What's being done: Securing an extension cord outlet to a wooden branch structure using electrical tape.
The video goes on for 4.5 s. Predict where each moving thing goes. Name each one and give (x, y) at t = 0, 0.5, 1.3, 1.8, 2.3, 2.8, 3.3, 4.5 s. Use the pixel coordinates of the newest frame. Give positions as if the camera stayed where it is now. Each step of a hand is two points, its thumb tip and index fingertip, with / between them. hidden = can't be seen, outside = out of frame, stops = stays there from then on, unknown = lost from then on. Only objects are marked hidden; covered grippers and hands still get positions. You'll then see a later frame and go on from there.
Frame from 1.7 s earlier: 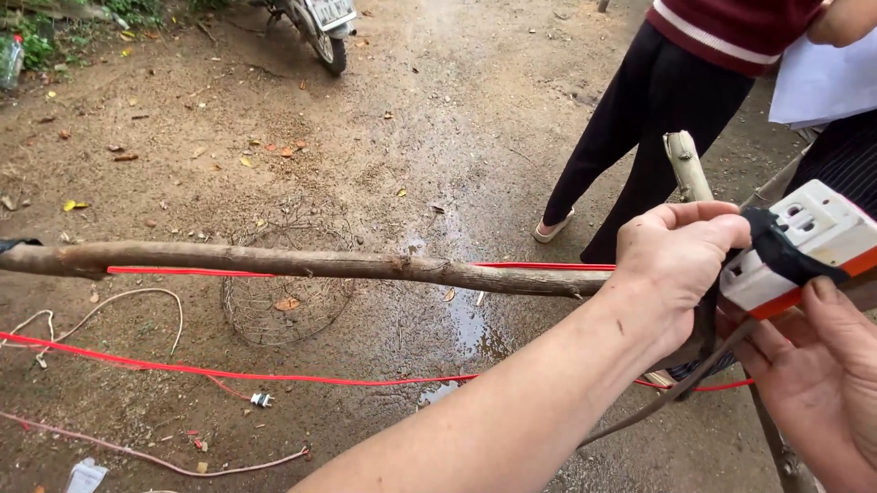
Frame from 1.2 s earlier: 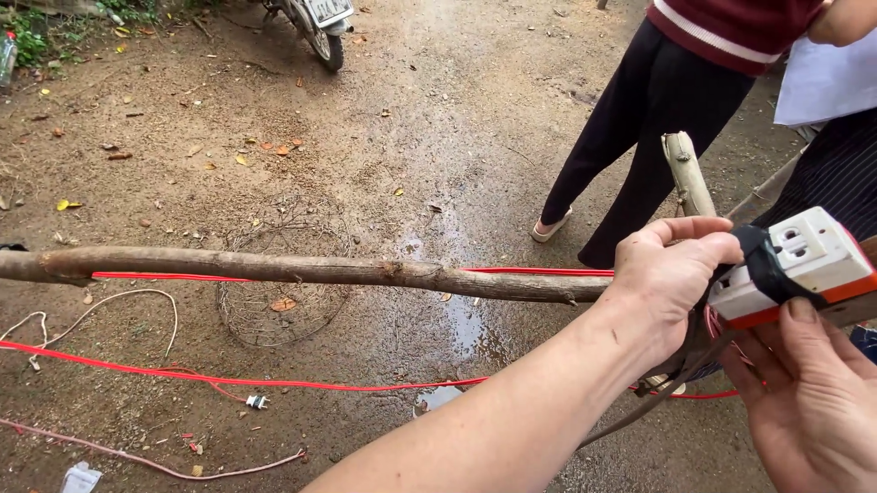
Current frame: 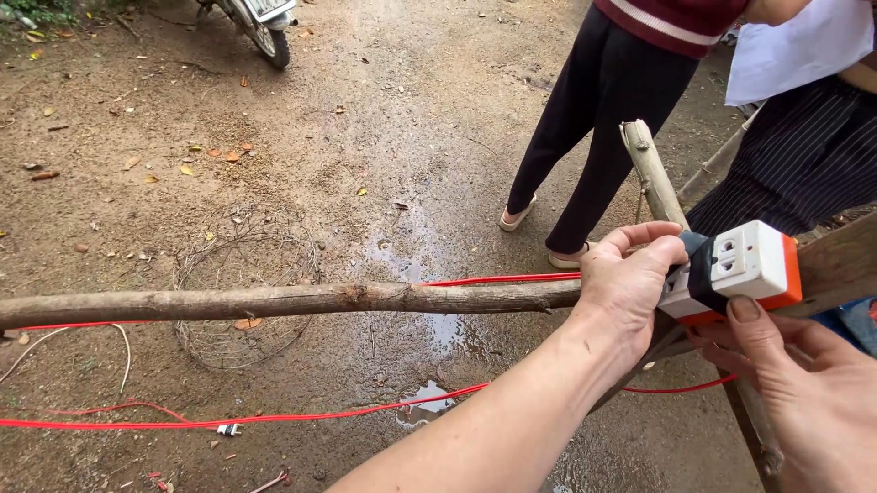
black tape strip: (689, 246) (690, 243) (685, 252) (682, 252) (682, 253) (685, 252) (683, 253) (612, 276)
left hand: (689, 250)/(674, 230) (690, 243)/(682, 221) (675, 260)/(690, 225) (674, 266)/(685, 226) (677, 264)/(687, 229) (674, 262)/(684, 229) (669, 261)/(675, 231) (706, 235)/(754, 184)
right hand: (738, 295)/(736, 302) (752, 289)/(808, 266) (758, 310)/(748, 231) (757, 312)/(739, 247) (747, 303)/(742, 240) (751, 301)/(743, 236) (749, 302)/(744, 235) (739, 297)/(732, 229)

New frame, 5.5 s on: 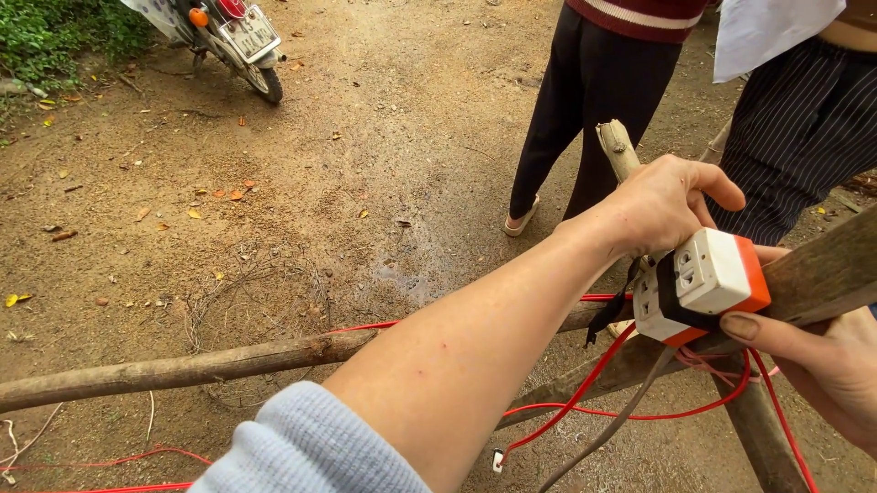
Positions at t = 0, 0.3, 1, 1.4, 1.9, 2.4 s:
white and orange extension outlet: (699, 286) (698, 286) (701, 286) (703, 286) (708, 286) (726, 279)
black tape strip: (617, 301) (620, 299) (611, 289) (664, 251) (668, 279) (723, 329)
left hand: (717, 248)/(740, 212) (710, 253)/(747, 212) (695, 245)/(697, 238) (647, 242)/(686, 227) (637, 277)/(651, 276) (704, 337)/(707, 295)
right hand: (728, 321)/(720, 247) (729, 322)/(724, 248) (729, 321)/(715, 246) (733, 321)/(718, 242) (738, 320)/(717, 244) (749, 322)/(739, 245)

